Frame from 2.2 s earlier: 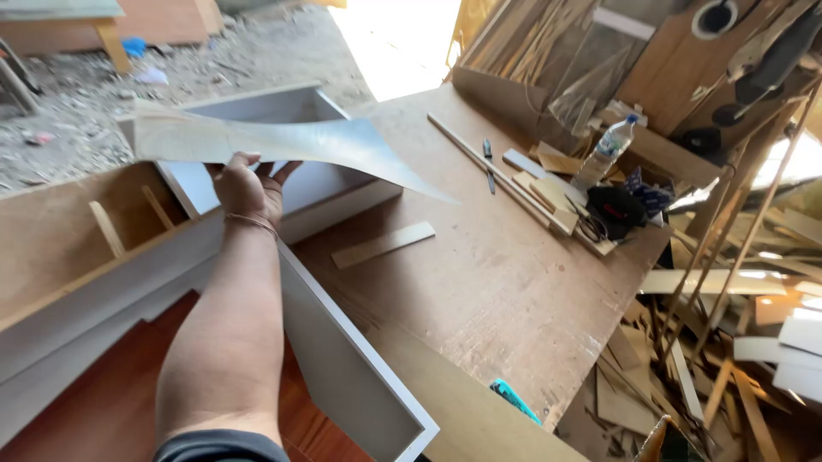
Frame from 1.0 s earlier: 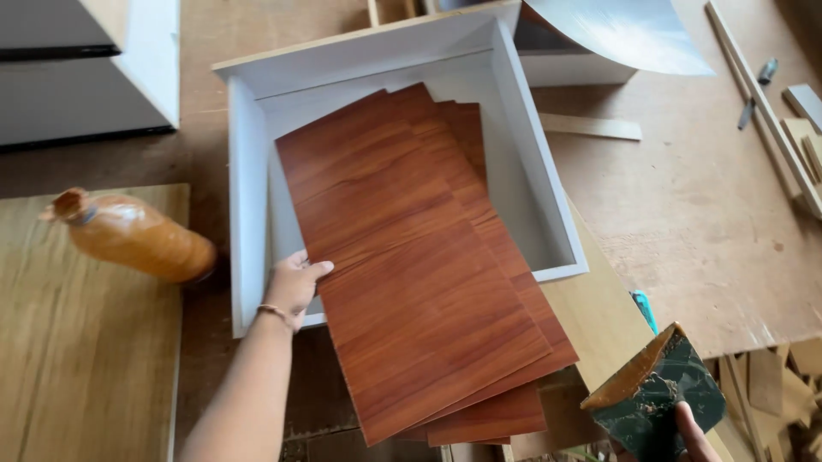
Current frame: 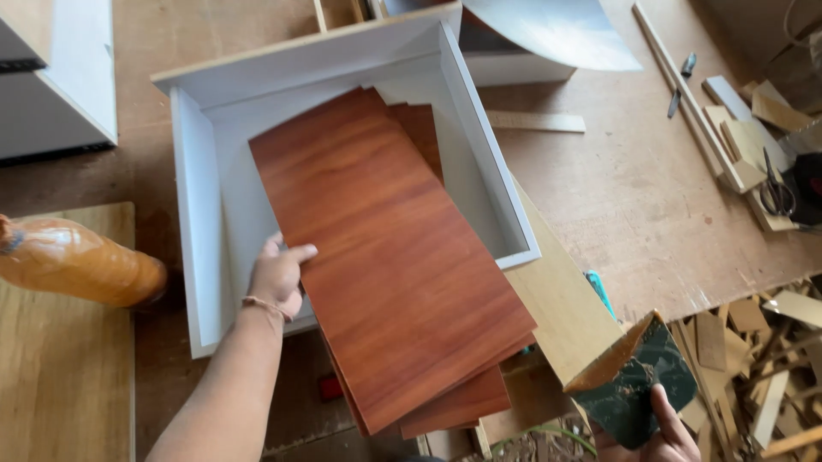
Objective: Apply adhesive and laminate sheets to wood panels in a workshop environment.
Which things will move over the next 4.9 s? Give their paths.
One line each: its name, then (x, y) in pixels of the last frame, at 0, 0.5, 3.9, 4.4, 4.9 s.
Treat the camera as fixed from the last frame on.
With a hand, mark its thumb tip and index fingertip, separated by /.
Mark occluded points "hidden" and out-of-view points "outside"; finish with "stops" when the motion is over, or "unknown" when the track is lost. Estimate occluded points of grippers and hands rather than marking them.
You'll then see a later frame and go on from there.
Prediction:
green marbled glue spreader: (632, 381) (618, 378) hidden outside outside
stack of wide red woodgrain laminate sheets: (385, 257) (251, 272) (267, 273) stops
grey-backed laminate strip: hidden hidden (334, 445) (417, 456) (424, 436)
left hand: (309, 246)/(292, 230) (178, 253)/(186, 237) outside outside outside
right hand: (666, 386)/(646, 360) (652, 392)/(627, 375) unknown

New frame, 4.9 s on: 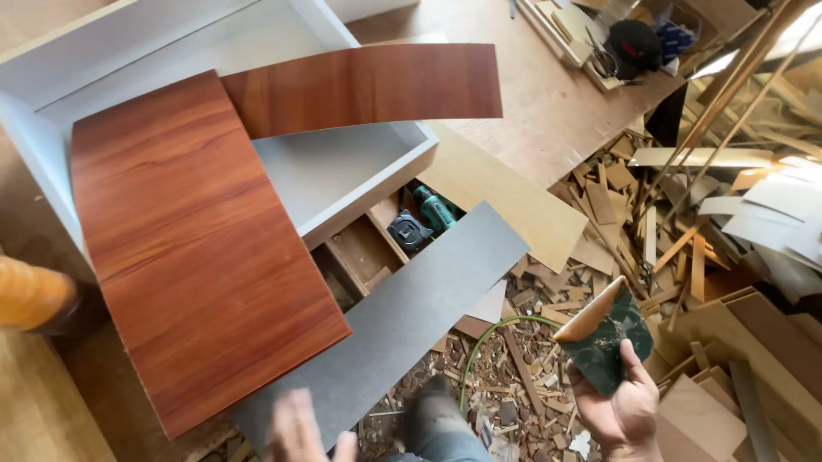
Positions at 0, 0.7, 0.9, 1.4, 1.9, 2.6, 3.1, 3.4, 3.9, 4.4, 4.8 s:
green marbled glue spreader: (606, 336) (700, 288) (733, 250) (763, 167) (671, 91) (642, 119) (658, 145) (641, 97) (642, 113) (656, 89) (643, 97)
grey-backed laminate strip: (385, 331) (484, 267) (567, 201) (612, 138) (604, 126) stops
left hand: (346, 436)/(298, 392) (462, 304)/(472, 246) (582, 248)/(567, 182) (628, 163)/(613, 127) (620, 135)/(604, 112) (604, 124)/(595, 114) (610, 140)/(597, 113) (621, 135)/(601, 107) (619, 132)/(602, 103) (618, 137)/(599, 109) (618, 139)/(597, 111)
right hand: (631, 345)/(613, 328) (727, 286)/(703, 276) (760, 251)/(738, 244) (785, 164)/(762, 163) (688, 99)/(676, 92) (669, 128)/(651, 123) (677, 140)/(656, 143) (656, 105)/(635, 97) (658, 114)/(638, 118) (671, 95)/(654, 89) (656, 101)/(638, 99)

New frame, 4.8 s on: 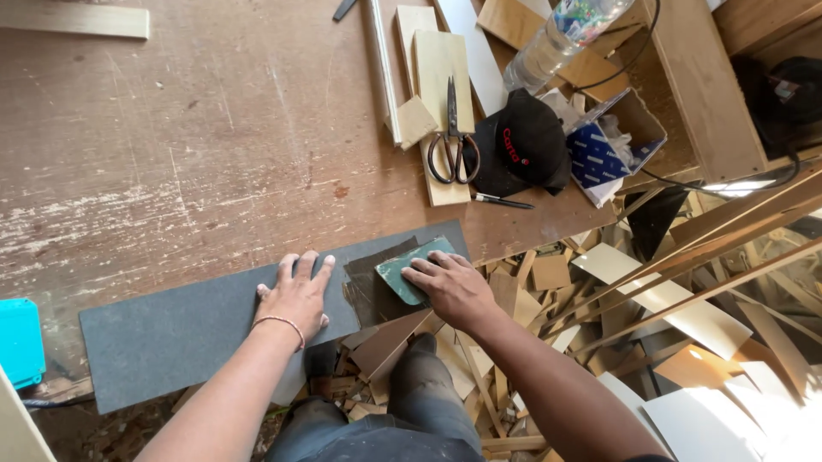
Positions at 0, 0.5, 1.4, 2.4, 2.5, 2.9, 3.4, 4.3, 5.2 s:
green marbled glue spreader: (415, 268) (471, 328) (375, 288) (321, 333) (320, 365) (248, 319) (278, 399) (215, 359) (138, 358)
left hand: (325, 325)/(332, 260) (316, 318)/(331, 259) (272, 317)/(278, 263) (202, 329)/(217, 282) (196, 341)/(218, 285) (161, 322)/(163, 311) (170, 313)/(178, 303) (147, 302)/(155, 298) (142, 296)/(158, 295)
right hand: (431, 286)/(405, 269) (494, 331)/(462, 322) (383, 305)/(367, 290) (336, 348)/(313, 328) (347, 365)/(326, 359) (272, 351)/(235, 321) (303, 393)/(289, 389) (239, 370)/(203, 357) (159, 383)/(116, 352)

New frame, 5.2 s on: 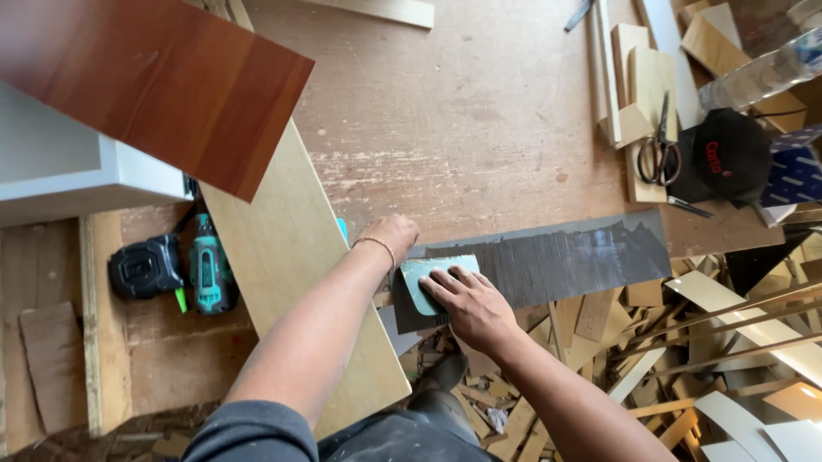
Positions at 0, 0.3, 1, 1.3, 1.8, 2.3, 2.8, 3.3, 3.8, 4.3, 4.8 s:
green marbled glue spreader: (437, 280) (441, 361) (533, 321) (538, 314) (551, 342) (632, 364) (530, 318) (523, 321) (532, 336) (520, 301) (509, 325)
grey-backed laminate strip: (527, 267) (536, 265) (532, 273) (536, 266) (538, 303) (533, 147) (470, 169) (464, 164) (460, 164) (459, 152) (459, 156)
left hand: (400, 237)/(406, 239) (401, 238)/(407, 237) (483, 258)/(489, 244) (496, 260)/(485, 241) (522, 281)/(523, 275) (480, 232)/(480, 228) (432, 225)/(426, 188) (442, 244)/(436, 199) (451, 244)/(441, 199) stops
right hand: (451, 302)/(421, 272) (464, 376)/(440, 351) (548, 330)/(535, 317) (551, 325)/(542, 312) (567, 353)/(556, 339) (652, 378)/(650, 357) (538, 343)/(521, 319) (533, 343)/(515, 321) (541, 366)/(527, 342) (540, 326)/(514, 301) (526, 347)/(501, 322)

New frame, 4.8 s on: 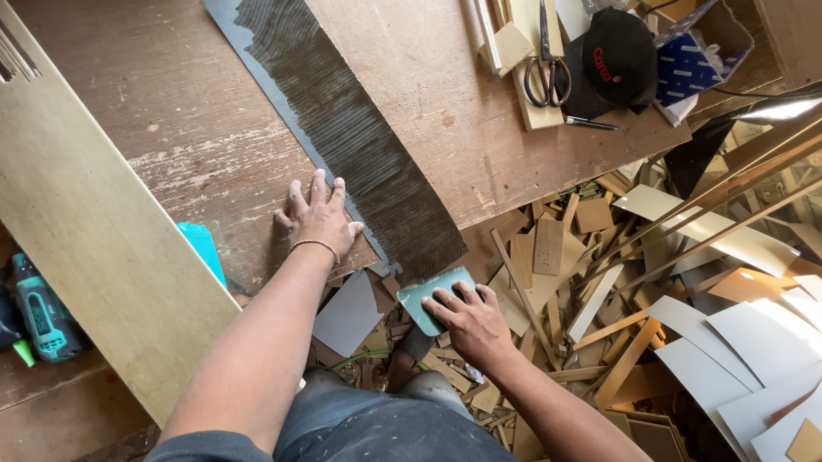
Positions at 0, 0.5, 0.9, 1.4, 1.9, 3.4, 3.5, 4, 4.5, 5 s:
green marbled glue spreader: (435, 299) (437, 305) (480, 304) (577, 262) (649, 253) (503, 232) (504, 234) (507, 229) (456, 243) (449, 240)
grey-backed laminate strip: (334, 131) (342, 129) (364, 145) (383, 194) (385, 212) (397, 215) (400, 213) (401, 215) (409, 208) (409, 203)
left hand: (361, 227)/(341, 180) (365, 201)/(322, 165) (336, 168)/(327, 162) (406, 241)/(406, 239) (446, 236)/(443, 236) (451, 239)/(450, 242) (450, 236)/(449, 241) (405, 249)/(408, 256) (395, 249)/(400, 255) (397, 246)/(400, 256)
right hand: (456, 317)/(426, 298) (452, 317)/(447, 300) (498, 313)/(488, 292) (589, 276)/(575, 260) (656, 269)/(654, 251) (528, 255)/(499, 229) (530, 258)/(501, 231) (531, 252)/(500, 226) (486, 263)/(449, 239) (473, 257)/(439, 236)

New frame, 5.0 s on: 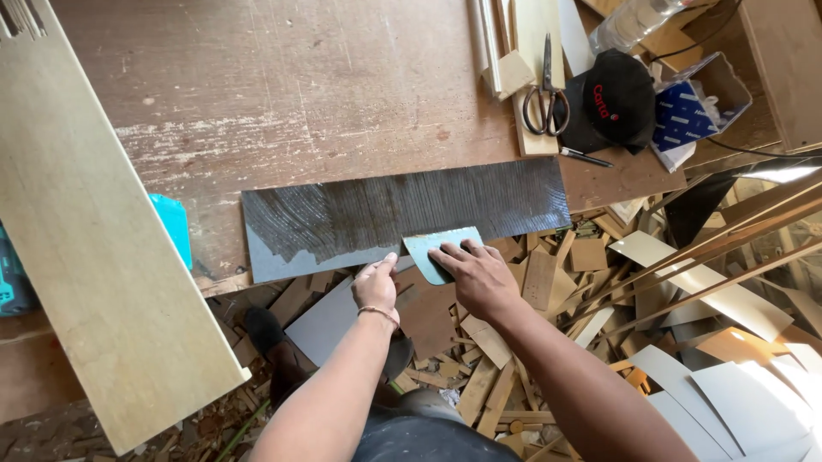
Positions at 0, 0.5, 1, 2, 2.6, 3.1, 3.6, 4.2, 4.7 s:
green marbled glue spreader: (442, 253) (384, 260) (398, 271) (335, 301) (336, 225) (296, 246) (280, 250) (478, 296) (520, 298)
grey-backed laminate strip: (408, 216) (411, 217) (422, 216) (421, 221) (431, 226) (431, 225) (431, 224) (451, 242) (440, 269)
left hand: (391, 255)/(394, 265) (326, 264)/(339, 275) (340, 266)/(354, 272) (290, 276)/(306, 285) (296, 281)/(316, 280) (289, 284)/(322, 273) (287, 282)/(312, 274) (301, 275)/(311, 268) (248, 351)/(258, 313)
right hand: (462, 272)/(432, 248) (405, 284)/(378, 254) (422, 289)/(389, 266) (367, 306)/(346, 294) (351, 246)/(352, 221) (303, 251)/(310, 244) (292, 259)/(297, 255) (496, 297)/(481, 287) (547, 305)/(528, 287)

